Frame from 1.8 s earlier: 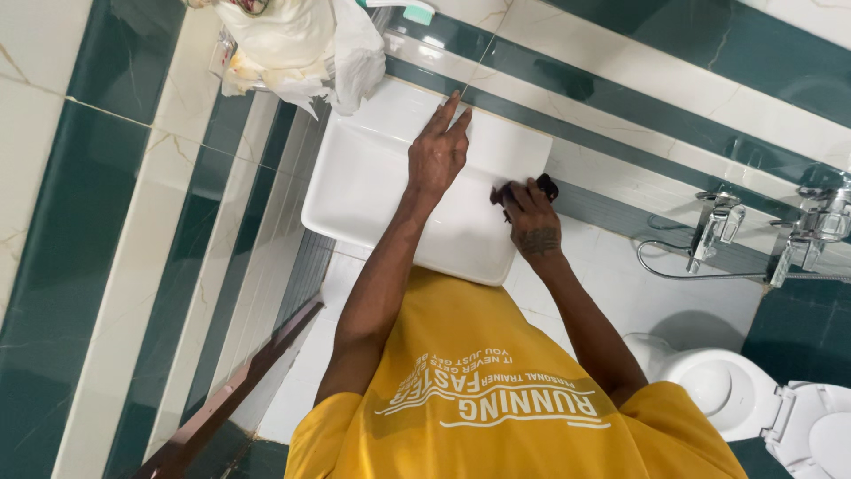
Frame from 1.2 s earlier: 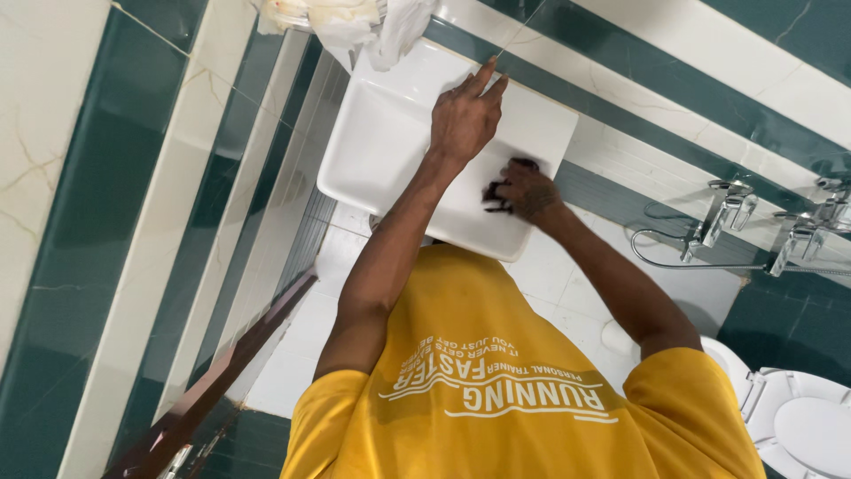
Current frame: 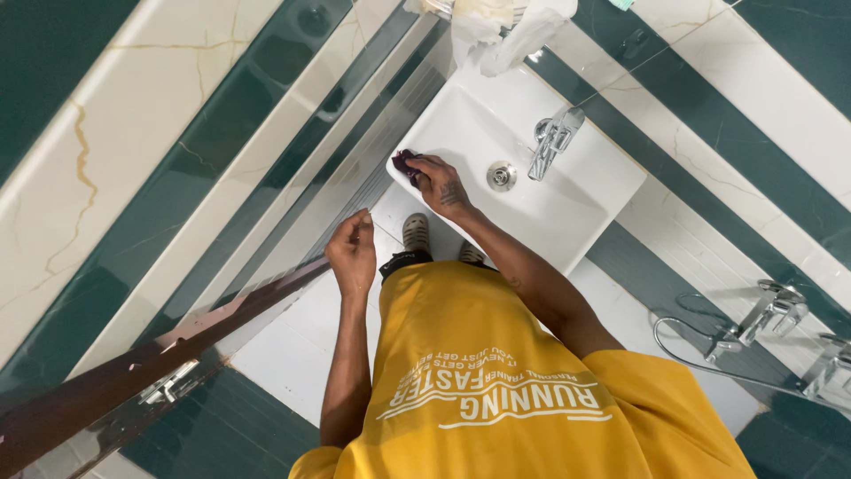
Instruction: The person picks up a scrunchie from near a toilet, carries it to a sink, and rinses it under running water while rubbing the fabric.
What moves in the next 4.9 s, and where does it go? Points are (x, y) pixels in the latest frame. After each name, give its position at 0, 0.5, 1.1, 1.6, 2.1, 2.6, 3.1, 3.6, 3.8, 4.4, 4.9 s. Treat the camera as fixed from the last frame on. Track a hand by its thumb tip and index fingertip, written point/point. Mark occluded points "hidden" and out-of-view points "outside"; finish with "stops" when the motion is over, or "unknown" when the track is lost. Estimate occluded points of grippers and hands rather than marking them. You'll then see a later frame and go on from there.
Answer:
dark maroon scrunchie: (407, 164) (445, 168) (456, 100) (468, 100) (481, 76) (465, 137) (512, 197) (519, 201) (517, 200) (513, 185) (515, 196)
left hand: (369, 219)/(368, 211) (344, 255)/(345, 249) (343, 254)/(345, 248) (353, 238)/(354, 235) (363, 222)/(364, 218) (401, 194)/(402, 191) (557, 154)/(556, 136) (591, 148)/(574, 147) (592, 147)/(574, 149) (506, 159)/(501, 157) (519, 172)/(525, 173)
right hand: (425, 177)/(410, 161) (455, 172)/(452, 166) (464, 119)/(461, 106) (482, 109)/(482, 100) (471, 104)/(472, 88) (468, 159)/(466, 145) (524, 187)/(517, 177) (527, 186)/(525, 174) (524, 185)/(523, 170) (521, 192)/(527, 182) (516, 200)/(518, 184)

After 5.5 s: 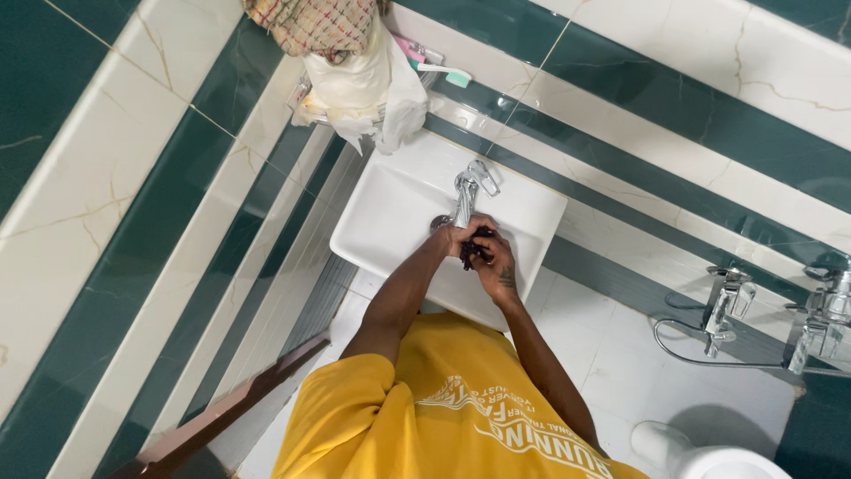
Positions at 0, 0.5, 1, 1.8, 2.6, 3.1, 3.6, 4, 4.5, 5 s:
dark maroon scrunchie: (475, 246) (447, 252) (424, 249) (456, 248) (456, 251) (457, 253) (461, 257) (461, 258) (461, 263) (477, 255)
left hand: (495, 226)/(498, 238) (457, 225)/(463, 233) (428, 226)/(425, 230) (447, 230)/(446, 223) (514, 190)/(508, 170) (493, 195)/(491, 188) (480, 218)/(486, 207) (452, 270)/(456, 258) (452, 266)/(462, 251) (458, 270)/(458, 259)
right hand: (474, 256)/(475, 241) (461, 237)/(456, 232) (434, 206)/(439, 222) (462, 232)/(457, 224) (464, 228)/(458, 234) (459, 236)/(459, 235) (468, 239)/(461, 244) (469, 238)/(464, 243) (463, 247)/(464, 235) (478, 246)/(483, 240)

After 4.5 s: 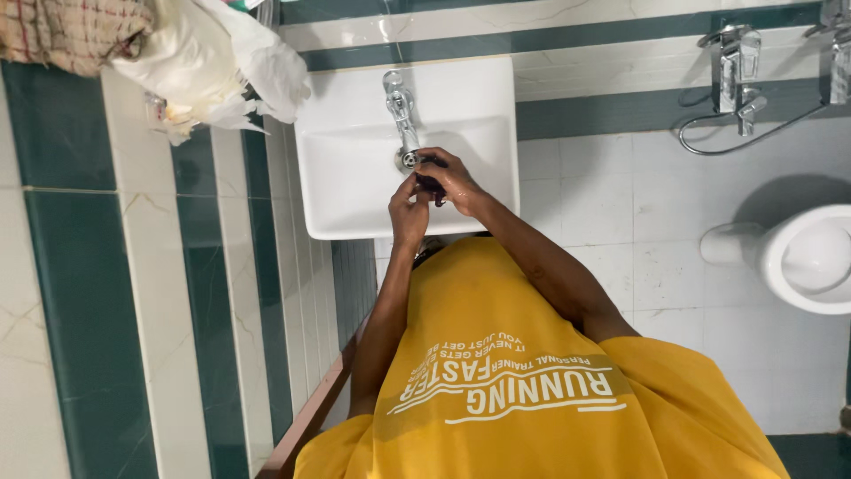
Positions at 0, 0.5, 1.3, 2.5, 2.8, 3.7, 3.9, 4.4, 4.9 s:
dark maroon scrunchie: (431, 184) (441, 167) (439, 159) (438, 164) (430, 171) hidden hidden hidden (437, 152)
chrome sink faucet lever: (396, 98) (396, 98) (396, 98) (396, 98) (391, 81) hidden hidden hidden hidden
left hand: (425, 191)/(427, 172) (433, 192)/(429, 181) (432, 178)/(435, 169) (394, 133)/(386, 121) (406, 105)/(393, 96) (406, 83)/(399, 74) (412, 81)/(399, 78) (406, 86)/(399, 78) (416, 97)/(398, 86)
right hand: (421, 168)/(419, 156) (437, 158)/(439, 149) (430, 158)/(432, 158) (423, 148)/(433, 159) (425, 166)/(424, 152) (412, 162)/(409, 155) (418, 155)/(410, 152) (422, 150)/(413, 145) (435, 144)/(433, 130)

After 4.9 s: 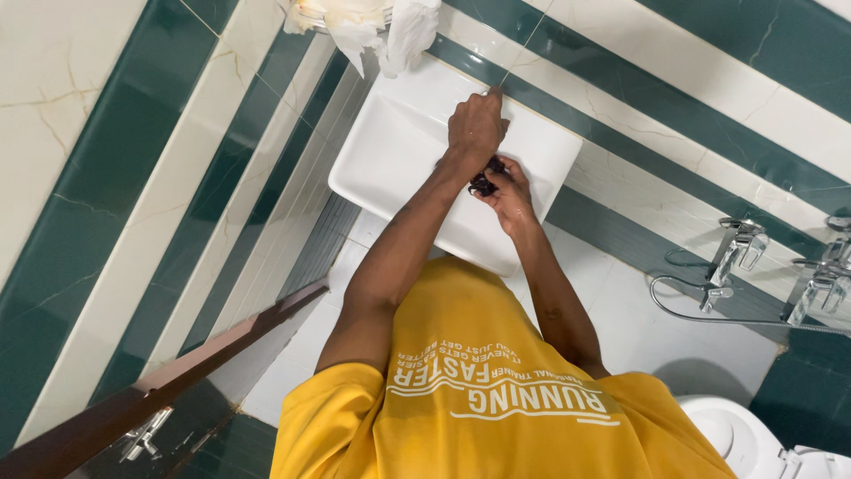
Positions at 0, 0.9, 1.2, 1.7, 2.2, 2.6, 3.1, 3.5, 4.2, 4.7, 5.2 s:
dark maroon scrunchie: (485, 178) (509, 130) (529, 130) (560, 151) (538, 187) (508, 186) (489, 177) (491, 180) (493, 185) (421, 208) (330, 181)
chrome sink faucet lever: hidden (496, 108) (496, 107) (496, 110) (494, 112) (497, 112) (497, 114) (497, 113) (487, 103) stops
right hand: (489, 171)/(492, 158) (516, 147)/(509, 134) (528, 152)/(525, 132) (564, 177)/(565, 161) (543, 204)/(538, 196) (510, 205)/(507, 203) (499, 190)/(499, 187) (494, 185)/(492, 184) (492, 206)/(494, 200) (425, 225)/(424, 212) (348, 193)/(336, 180)

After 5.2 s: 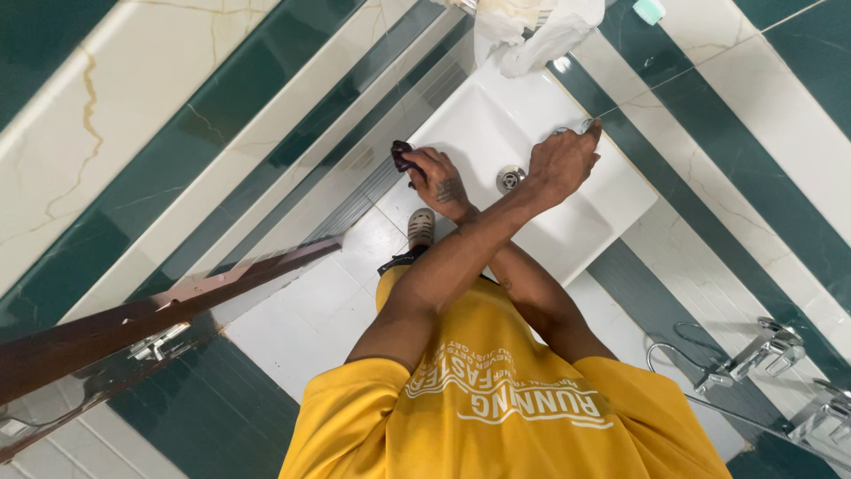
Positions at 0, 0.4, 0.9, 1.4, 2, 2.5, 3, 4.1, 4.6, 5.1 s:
dark maroon scrunchie: (403, 157) (449, 150) (466, 146) (477, 173) (495, 176) (512, 178) (522, 188) (542, 208) (503, 176) (529, 205)
chrome sink faucet lever: (578, 129) (578, 128) (577, 124) (580, 128) (584, 129) (595, 142) stops
left hand: (593, 155)/(592, 122) (593, 155)/(594, 120) (591, 153)/(591, 118) (593, 156)/(594, 123) (599, 154)/(595, 120) (602, 160)/(594, 116) (509, 181)/(503, 181) (551, 180)/(552, 191) (516, 149)/(499, 138) (594, 153)/(592, 129)
right hand: (416, 174)/(409, 158) (448, 159)/(449, 143) (465, 152)/(467, 135) (477, 175)/(478, 166) (553, 174)/(535, 171) (535, 168)/(527, 168) (531, 183)/(538, 167) (545, 205)/(549, 192) (512, 149)/(500, 150) (539, 179)/(528, 176)

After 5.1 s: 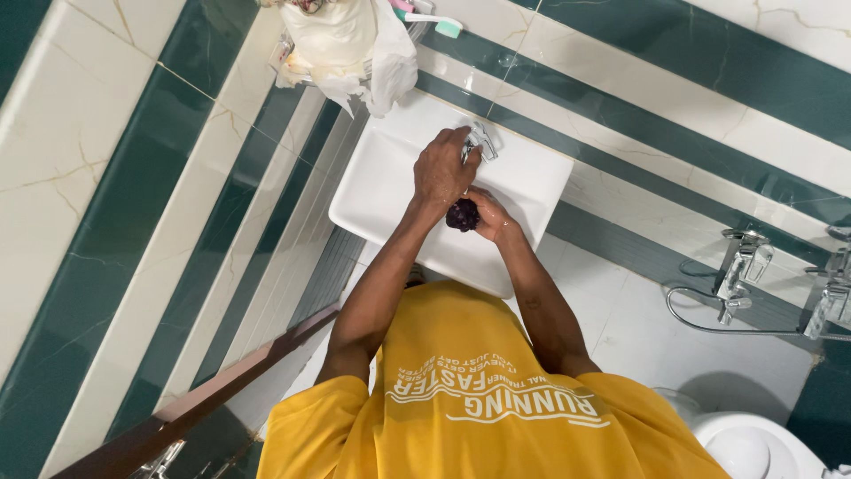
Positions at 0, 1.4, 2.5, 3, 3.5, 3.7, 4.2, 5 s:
dark maroon scrunchie: (461, 214) (461, 219) (467, 218) (461, 223) (459, 226) (466, 224) (498, 199) (485, 219)
left hand: (476, 151)/(467, 132) (495, 164)/(492, 151) (493, 165)/(494, 144) (490, 166)/(493, 146) (490, 167)/(491, 154) (487, 167)/(488, 164) (469, 169)/(470, 165) (485, 206)/(509, 215)
right hand: (460, 189)/(451, 189) (457, 181)/(449, 180) (465, 192)/(457, 188) (465, 186)/(450, 190) (457, 178)/(448, 190) (462, 184)/(458, 195) (504, 182)/(505, 196) (486, 212)/(490, 226)

